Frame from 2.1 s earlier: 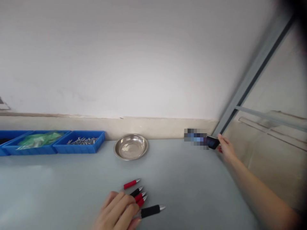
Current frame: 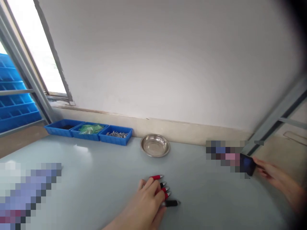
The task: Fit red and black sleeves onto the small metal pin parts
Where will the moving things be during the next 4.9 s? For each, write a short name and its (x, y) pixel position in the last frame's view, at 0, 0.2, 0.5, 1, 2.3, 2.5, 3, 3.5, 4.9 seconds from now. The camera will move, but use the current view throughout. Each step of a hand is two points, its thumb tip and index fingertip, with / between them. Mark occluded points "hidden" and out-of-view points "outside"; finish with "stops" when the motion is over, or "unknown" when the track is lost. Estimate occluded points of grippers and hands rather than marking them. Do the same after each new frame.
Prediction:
black smartphone: hidden hidden (232, 160) (230, 163) (288, 174) (288, 174) (255, 161) (242, 155) (230, 162)
blue tray of metal pins: (116, 135) (116, 135) (116, 135) (117, 134) (191, 146) (227, 150) (276, 149) (257, 157) (265, 160)
left hand: (163, 208)/(165, 208) (163, 204)/(165, 204) (159, 199)/(160, 189) (116, 140)/(116, 135) (178, 150)/(178, 148) (211, 155)/(208, 151) (215, 155)/(217, 142) (205, 154)/(209, 148) (200, 165)/(204, 156)

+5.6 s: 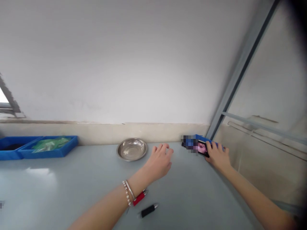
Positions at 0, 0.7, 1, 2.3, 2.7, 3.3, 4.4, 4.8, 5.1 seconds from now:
black smartphone: (197, 146) (189, 142) (189, 142) (189, 143) (187, 143) (191, 149) (192, 143) stops
blue tray of metal pins: (209, 142) (209, 142) (209, 142) (209, 142) (209, 142) (209, 142) (209, 142) (212, 146) (214, 149)
left hand: (170, 164)/(173, 154) (163, 165)/(166, 155) (162, 166)/(165, 156) (123, 185)/(128, 174) (120, 190)/(125, 178) (122, 195)/(126, 186) (129, 198)/(131, 194) stops
right hand: (209, 155)/(207, 144) (198, 151)/(196, 138) (198, 150)/(195, 138) (198, 151)/(196, 137) (192, 148)/(195, 135) (154, 173)/(151, 166) (200, 148)/(206, 141) unknown

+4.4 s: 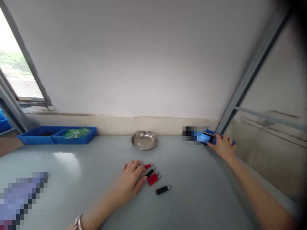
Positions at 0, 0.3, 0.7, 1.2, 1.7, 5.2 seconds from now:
blue tray of metal pins: (222, 139) (223, 141) (224, 142) (225, 141) (226, 141) (229, 144)

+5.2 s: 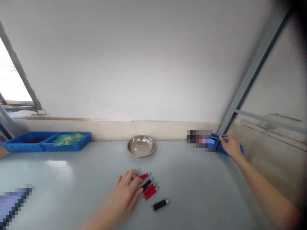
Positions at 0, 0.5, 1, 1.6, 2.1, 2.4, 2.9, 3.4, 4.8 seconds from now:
pen with black sleeve: (157, 206) (157, 206) (157, 206) (157, 205) (150, 195) (149, 192) (148, 179) (147, 179) (143, 183)
left hand: (141, 188)/(144, 186) (141, 192)/(145, 188) (143, 197)/(143, 187) (150, 209)/(148, 201) (146, 201)/(146, 198) (143, 197)/(145, 194) (145, 191)/(143, 181) (145, 201)/(144, 198) (140, 185)/(143, 182)
right hand: (220, 136)/(222, 137) (160, 167)/(157, 165) (157, 189)/(156, 186) (166, 207)/(164, 202) (159, 200)/(156, 200) (156, 195)/(153, 196) (154, 183)/(155, 182) (153, 184)/(154, 183) (159, 182)/(159, 177)

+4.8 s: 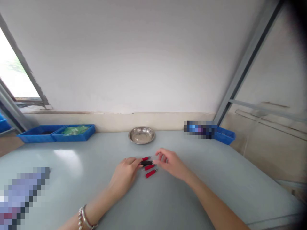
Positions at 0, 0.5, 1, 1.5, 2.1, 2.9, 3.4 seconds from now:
right hand: (156, 160)/(156, 157) (210, 135)/(209, 124) (208, 137)/(205, 124) (210, 137)/(207, 124) (206, 135)/(207, 122) (150, 154)/(149, 151) (151, 155)/(148, 155)

